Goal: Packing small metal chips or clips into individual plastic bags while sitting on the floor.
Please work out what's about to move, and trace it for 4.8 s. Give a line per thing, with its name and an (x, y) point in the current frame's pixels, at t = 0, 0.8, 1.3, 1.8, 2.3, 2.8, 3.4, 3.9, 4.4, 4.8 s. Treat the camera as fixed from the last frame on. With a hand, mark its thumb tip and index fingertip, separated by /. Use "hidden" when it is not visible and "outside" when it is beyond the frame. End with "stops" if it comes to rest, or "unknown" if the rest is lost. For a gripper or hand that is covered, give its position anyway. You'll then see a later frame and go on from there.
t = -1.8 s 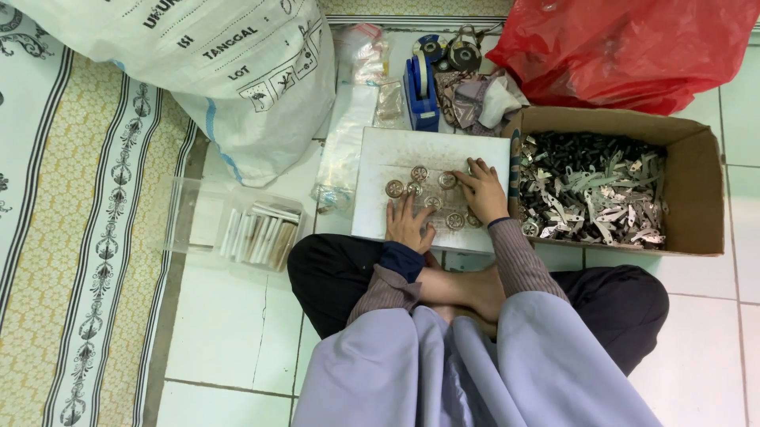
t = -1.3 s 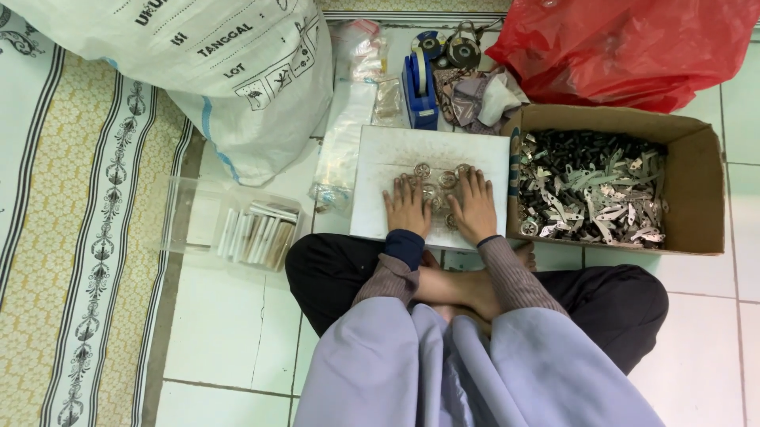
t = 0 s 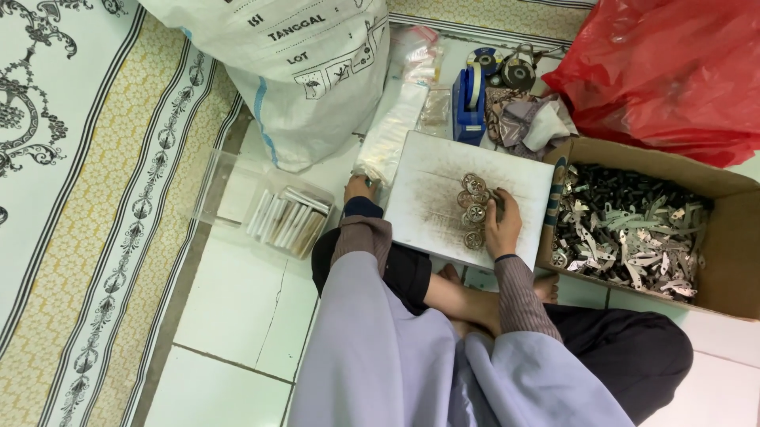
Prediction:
small clear plastic bag: hidden hidden (364, 175) (457, 228) (466, 245) (467, 220) (451, 196) (443, 216) (450, 227) (425, 188)
left hand: (374, 182)/(368, 179) (371, 185)/(374, 192) (352, 172)/(350, 172) (460, 248)/(460, 243) (470, 251)/(474, 233) (457, 238)/(455, 206) (425, 199)/(424, 198) (433, 210)/(408, 201) (451, 228)/(450, 217) (423, 205)/(421, 202)
right hand: (491, 200)/(496, 190) (488, 199)/(494, 190) (487, 197)/(491, 190) (460, 220)/(478, 192) (468, 221)/(466, 208) (503, 207)/(503, 205) (481, 205)/(511, 171) (464, 216)/(468, 212) (459, 223)/(461, 227) (464, 243)/(472, 223)

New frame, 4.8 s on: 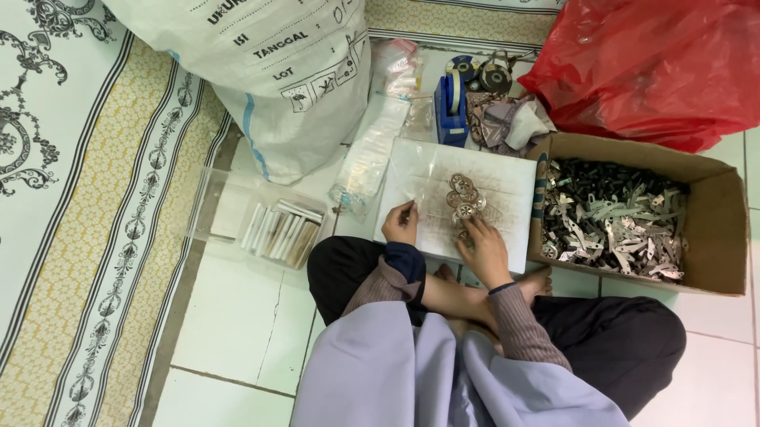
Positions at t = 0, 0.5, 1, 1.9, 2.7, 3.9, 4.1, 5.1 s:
small clear plastic bag: (416, 190) (416, 189) (433, 200) (461, 201) (457, 195) (428, 202) (392, 181) (453, 202)
round perforated metal disc: hidden hidden hidden hidden hidden (479, 234) (478, 223) (483, 193)
round perforated metal disc: (463, 235) (472, 237) (468, 247) (496, 213) (511, 202) hidden hidden hidden
left hand: (414, 206)/(412, 203) (423, 209)/(421, 208) (442, 218)/(437, 218) (474, 214)/(472, 212) (470, 201)/(470, 200) (423, 172)/(420, 171) (367, 156)/(371, 159) (478, 206)/(473, 204)
right hand: (457, 241)/(464, 221) (464, 245)/(463, 234) (469, 263)/(466, 244) (506, 209)/(509, 207) (513, 200)/(520, 193) (503, 186)/(505, 172) (470, 220)/(473, 201) (485, 200)/(496, 185)

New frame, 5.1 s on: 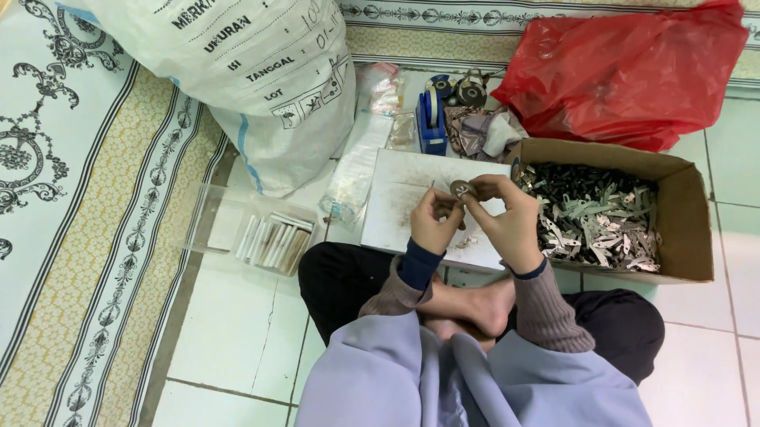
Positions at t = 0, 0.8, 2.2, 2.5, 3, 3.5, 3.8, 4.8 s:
small clear plastic bag: (437, 202) (436, 211) (441, 200) (438, 199) (382, 207) (417, 210) (437, 204) (417, 188)
round perforated metal disc: hidden hidden hidden hidden (443, 221) (445, 248) (465, 189) hidden
round perforated metal disc: hidden (458, 206) (451, 192) hidden hidden hidden hidden hidden
left hand: (460, 205)/(455, 203) (425, 188)/(421, 191) (455, 195)/(448, 200) (426, 184)/(421, 188) (373, 177)/(369, 180) (405, 184)/(400, 185) (434, 194)/(430, 197) (428, 189)/(423, 197)
right hand: (464, 197)/(473, 183) (457, 213)/(456, 196) (456, 192)/(456, 169) (468, 167)/(464, 157) (424, 252)/(433, 222) (448, 253)/(439, 246) (473, 191)/(481, 170) (431, 188)/(421, 181)

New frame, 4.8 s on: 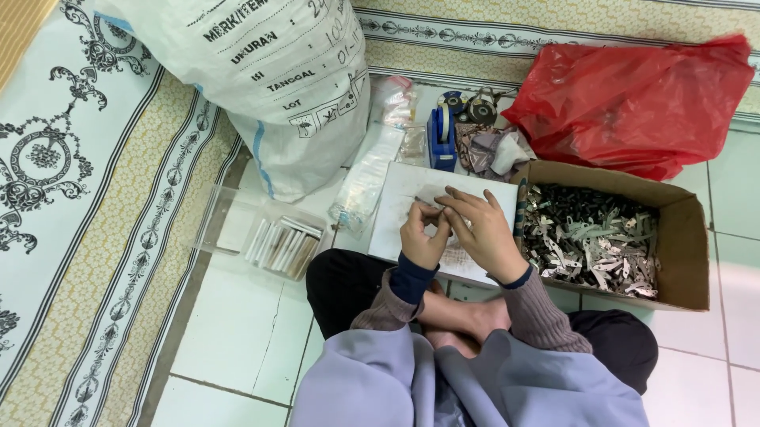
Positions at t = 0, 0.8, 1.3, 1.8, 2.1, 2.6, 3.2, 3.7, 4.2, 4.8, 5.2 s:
small clear plastic bag: (432, 208) (396, 207) (426, 233) (438, 222) (449, 226) (396, 227) (418, 229) (433, 226) (432, 225) (415, 226) (430, 230)
round perforated metal disc: hidden hidden hidden hidden hidden hidden hidden hidden (456, 229) (453, 235) (444, 261)
round perforated metal disc: hidden hidden hidden hidden hidden (453, 224) (454, 229) (450, 202) hidden hidden hidden
left hand: (443, 209)/(437, 217) (386, 199)/(379, 200) (422, 206)/(416, 207) (451, 211)/(445, 215) (443, 211)/(439, 213) (394, 195)/(388, 199) (421, 209)/(418, 210) (439, 218)/(437, 218) (423, 205)/(419, 207) (412, 202)/(406, 203) (418, 203)/(412, 205)
right hand: (447, 209)/(437, 201) (448, 235)/(452, 214) (471, 212)/(472, 214) (453, 204)/(456, 207) (455, 194)/(451, 191) (460, 240)/(456, 223) (455, 239)/(464, 228) (464, 204)/(460, 211) (459, 199)/(455, 195) (454, 240)/(460, 236) (440, 276)/(448, 263)

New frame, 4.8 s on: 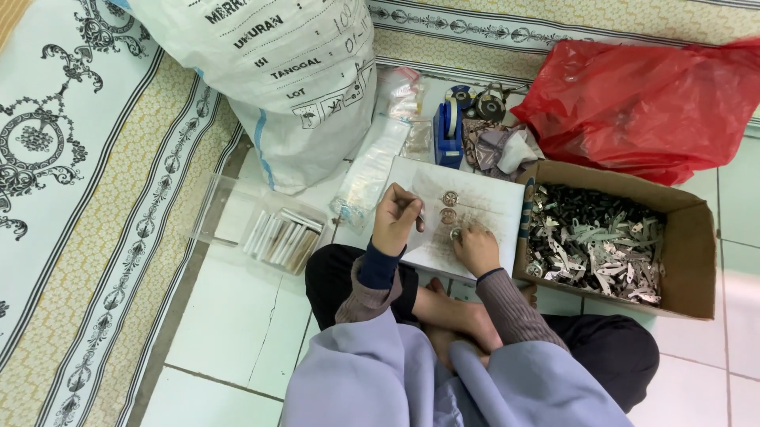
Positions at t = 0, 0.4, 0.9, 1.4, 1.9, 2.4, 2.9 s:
small clear plastic bag: (422, 225) (436, 230) (446, 222) (442, 213) (439, 213) (397, 213) (423, 232)
round perforated metal disc: (448, 216) (448, 216) hidden hidden hidden (445, 225) (449, 253)
round perforated metal disc: (457, 234) (448, 260) (478, 206) (464, 198) hidden hidden hidden
left hand: (419, 201)/(413, 202) (424, 202)/(419, 204) (447, 214)/(442, 214) (448, 215)/(444, 218) (437, 209)/(433, 212) (392, 188)/(385, 191) (416, 200)/(411, 201)
right hand: (458, 240)/(464, 235) (442, 276)/(451, 262) (484, 211)/(486, 205) (468, 201)/(470, 191) (463, 186)/(456, 178) (421, 253)/(435, 226) (452, 257)/(447, 249)

